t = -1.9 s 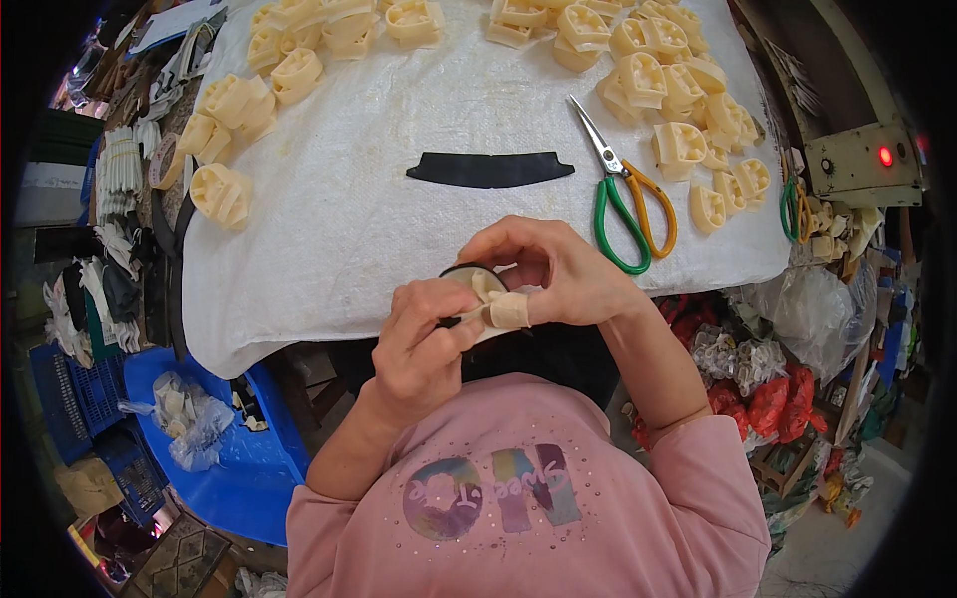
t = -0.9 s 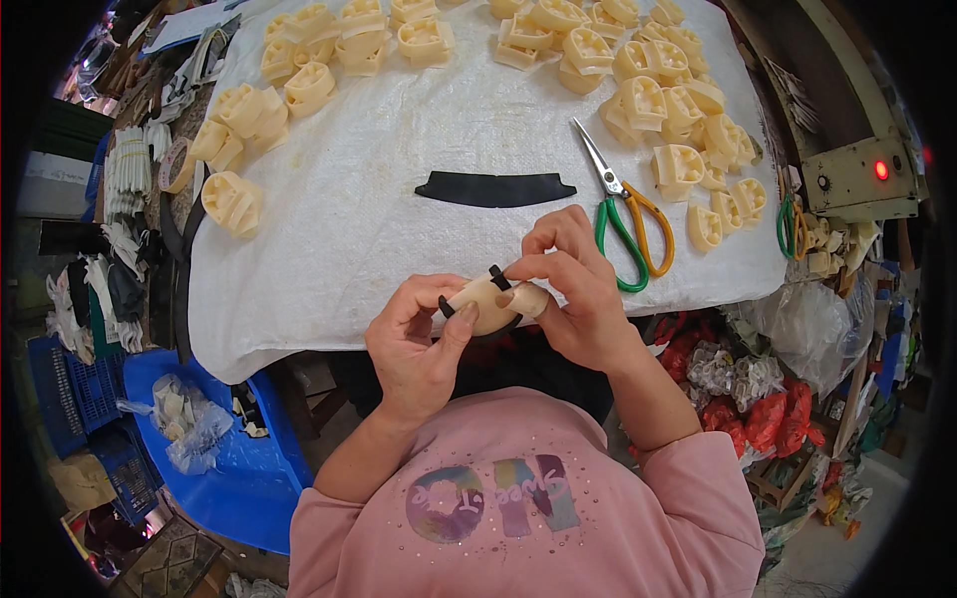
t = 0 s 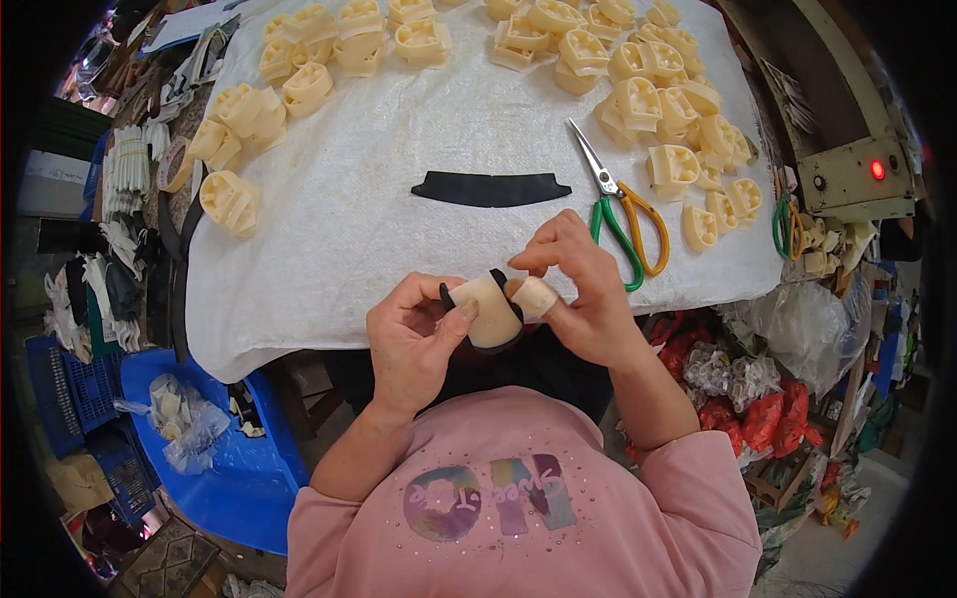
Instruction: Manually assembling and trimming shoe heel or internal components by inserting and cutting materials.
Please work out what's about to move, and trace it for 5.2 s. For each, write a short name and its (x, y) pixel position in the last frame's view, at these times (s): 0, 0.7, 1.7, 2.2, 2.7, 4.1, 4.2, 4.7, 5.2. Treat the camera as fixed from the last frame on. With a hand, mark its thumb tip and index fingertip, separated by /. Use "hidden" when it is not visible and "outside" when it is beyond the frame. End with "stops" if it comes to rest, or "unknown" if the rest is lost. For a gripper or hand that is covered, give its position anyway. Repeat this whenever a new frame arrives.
cream heel block with black wrap: (484, 311) (505, 295) (485, 330) (458, 303) (462, 311) (488, 297) (487, 293) (476, 283) (421, 276)
left hand: (473, 306)/(465, 293) (484, 351)/(486, 297) (444, 300)/(448, 228) (445, 291)/(437, 237) (473, 319)/(433, 242) (503, 313)/(467, 271) (503, 308)/(463, 266) (481, 304)/(469, 256) (418, 307)/(429, 232)
right hand: (518, 289)/(521, 274) (514, 329)/(514, 215) (464, 314)/(449, 303) (488, 314)/(455, 257) (469, 292)/(452, 279) (499, 264)/(482, 250) (510, 254)/(487, 233) (484, 292)/(482, 226) (508, 290)/(505, 238)

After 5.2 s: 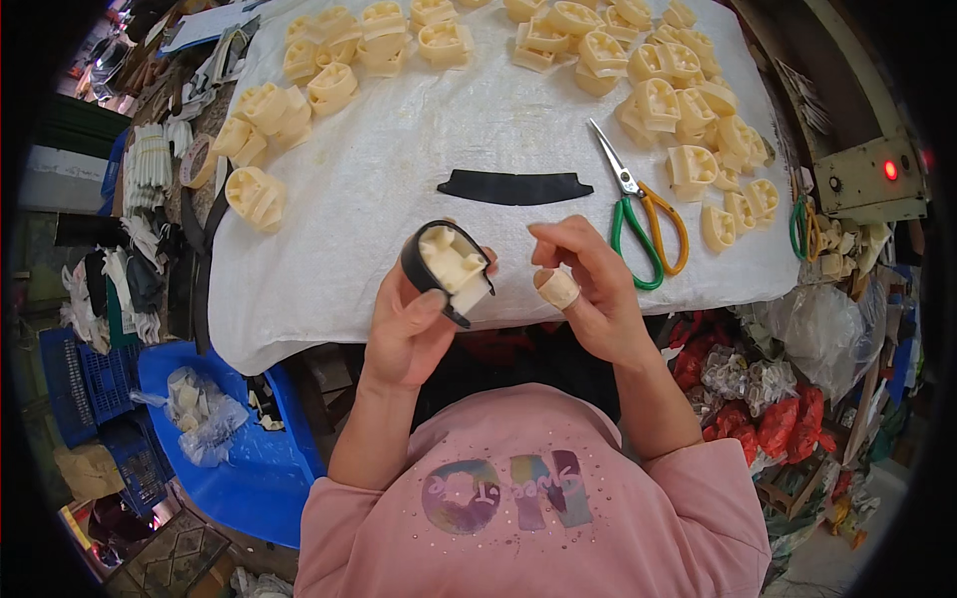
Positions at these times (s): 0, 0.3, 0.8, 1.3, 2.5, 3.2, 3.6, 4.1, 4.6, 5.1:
cream heel block with black wrap: (447, 269) (451, 288) (470, 298) (467, 301) (473, 295) (470, 296) (470, 297) (466, 299) stops
green and yellow scissors: (632, 199) (632, 199) (632, 199) (632, 199) (579, 346) (564, 345) (614, 297) (592, 230) (618, 229) (598, 265)
left hand: (445, 299)/(455, 227) (417, 315)/(454, 243) (429, 320)/(473, 262) (443, 340)/(463, 244) (469, 322)/(465, 267) (473, 320)/(466, 267) (471, 319)/(465, 267) (473, 321)/(469, 267) (470, 317)/(463, 265) (471, 315)/(460, 265)
right hand: (532, 285)/(530, 233) (504, 322)/(496, 290) (507, 314)/(505, 297) (543, 294)/(528, 275) (568, 382)/(563, 325) (551, 377)/(542, 347) (616, 364)/(616, 275) (553, 253)/(561, 186) (589, 254)/(582, 183) (552, 297)/(546, 232)

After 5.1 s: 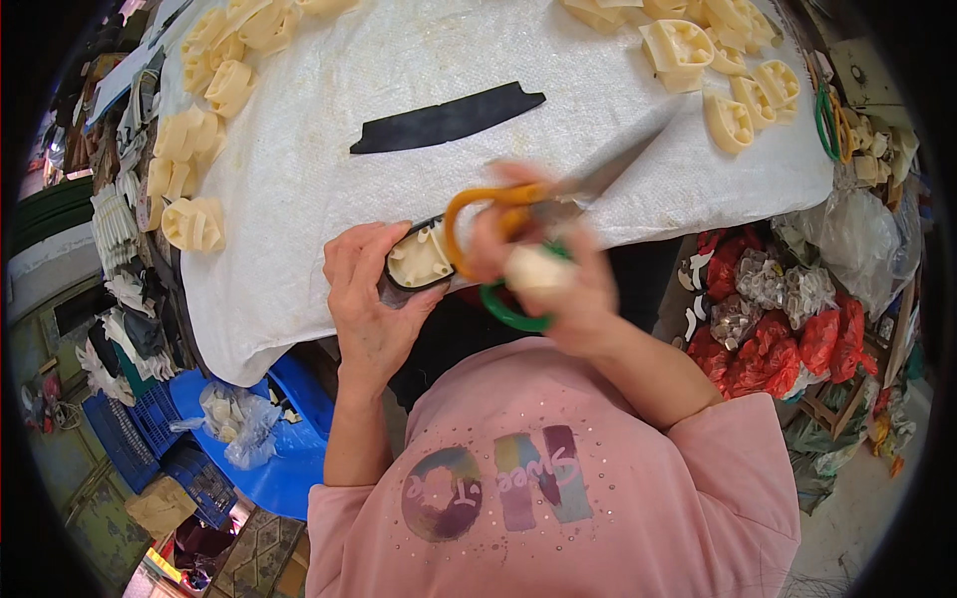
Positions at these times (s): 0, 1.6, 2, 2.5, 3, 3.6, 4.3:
cream heel block with black wrap: (420, 259) hidden (279, 405) stops
green and yellow scissors: (550, 206) (476, 99) stops
curved black strip: (447, 121) (426, 134) (394, 145) (299, 302) (273, 302) (264, 300) (413, 146)
cream plastic heel block: (190, 223) (190, 223) (190, 223) (190, 223) (188, 207) (429, 29) (503, 8)
cream plastic heel block: hidden (203, 244) (203, 244) (203, 244) (207, 234) (429, 80) (438, 72)
left hand: (435, 280)/(403, 230) (258, 399)/(232, 403) (337, 295)/(326, 273) (278, 302)/(318, 264) (275, 310)/(275, 277) (264, 299)/(275, 267) (377, 139)/(442, 98)
right hand: (503, 256)/(488, 169) (467, 135)/(460, 111) (473, 157)/(441, 149) (340, 278)/(277, 270) (239, 224)/(184, 212) (460, 95)/(420, 26) (529, 21)/(507, 7)

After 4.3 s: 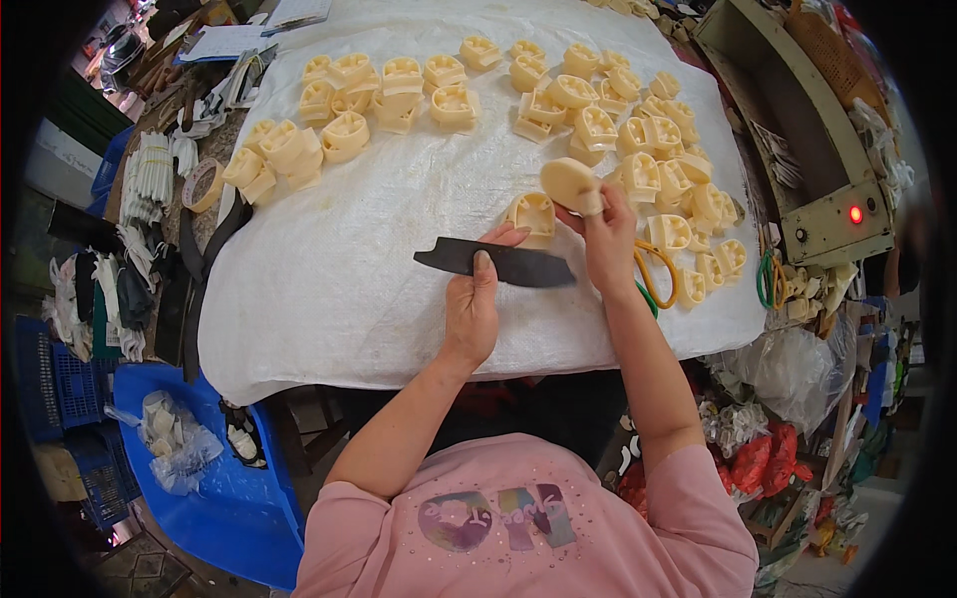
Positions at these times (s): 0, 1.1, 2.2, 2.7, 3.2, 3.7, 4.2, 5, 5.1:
curved black strip: (496, 263) (446, 337) (444, 345) (484, 328) (497, 316) (473, 345) stops
cream plastic heel block: (571, 185) (521, 374) (499, 358) (495, 346) (502, 337) (492, 360) (500, 348) (485, 359) (487, 357)
left hand: (478, 249)/(518, 236) (424, 338)/(461, 310) (434, 349)/(470, 323) (453, 347)/(470, 334) (474, 358)/(473, 318) (469, 359)/(501, 340) (452, 357)/(442, 317) (452, 362)/(452, 360) (457, 365)/(458, 359)
right hand: (581, 197)/(569, 183) (524, 373)/(546, 345) (503, 360)/(513, 338) (518, 370)/(498, 349) (513, 362)/(501, 338) (504, 376)/(490, 362) (511, 367)/(495, 344) (503, 377)/(488, 355) (505, 376)/(488, 353)

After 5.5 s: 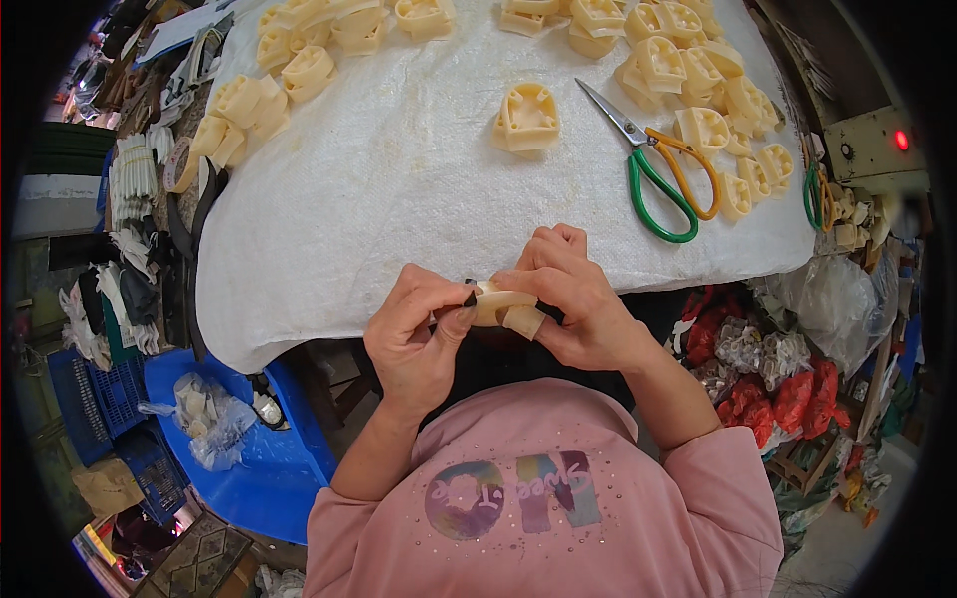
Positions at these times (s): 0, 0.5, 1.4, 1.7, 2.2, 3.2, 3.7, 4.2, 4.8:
curved black strip: (470, 292) (473, 283) (498, 281) (474, 264) (514, 277) (483, 294) (502, 258) (483, 266) (478, 290)
cream plastic heel block: (493, 303) (496, 300) (484, 314) (492, 296) (517, 312) (511, 297) (515, 288) (499, 300) (510, 314)
left hand: (474, 308)/(467, 293) (497, 317)/(477, 309) (479, 341)/(470, 348) (490, 326)/(489, 335) (503, 330)/(489, 335) (499, 296)/(488, 288) (524, 342)/(510, 314) (480, 292)/(498, 236) (469, 290)/(470, 213)
right hand: (513, 319)/(490, 289) (515, 314)/(492, 297) (568, 284)/(543, 270) (548, 294)/(522, 271) (542, 306)/(516, 257) (521, 288)/(519, 269) (526, 311)/(503, 235) (497, 337)/(502, 244) (495, 288)/(480, 281)

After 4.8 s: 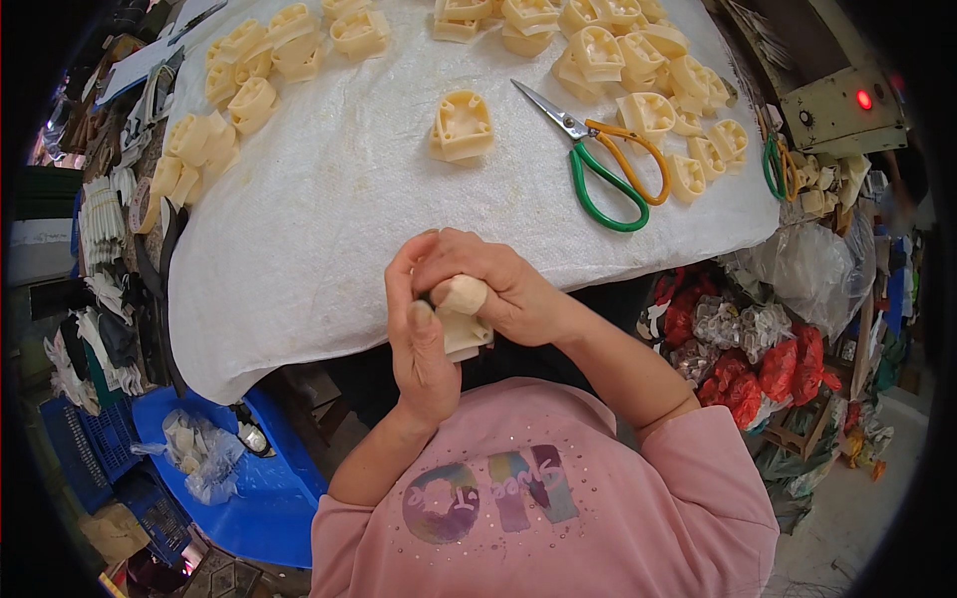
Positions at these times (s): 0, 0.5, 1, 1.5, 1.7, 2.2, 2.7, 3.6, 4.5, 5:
curved black strip: (426, 303) (415, 269) (459, 275) (464, 332) (470, 260) (446, 233) (441, 240) (475, 300) (470, 297) (444, 285)
cream plastic heel block: (461, 324) (435, 304) (443, 286) (456, 303) (459, 303) (436, 277) (449, 283) (451, 311) (452, 318) (454, 319)
left hand: (414, 306)/(413, 229) (394, 291)/(397, 236) (483, 336)/(400, 235) (462, 327)/(441, 262) (469, 319)/(426, 270) (465, 278)/(401, 257) (379, 284)/(481, 279) (438, 324)/(433, 328) (425, 330)/(418, 335) (433, 327)/(428, 332)
right hand: (442, 300)/(429, 294) (462, 312)/(429, 253) (445, 310)/(440, 254) (467, 276)/(457, 264) (484, 248)/(457, 255) (450, 285)/(445, 223) (474, 275)/(446, 228) (495, 324)/(457, 284) (487, 301)/(456, 287) (472, 322)/(448, 298)

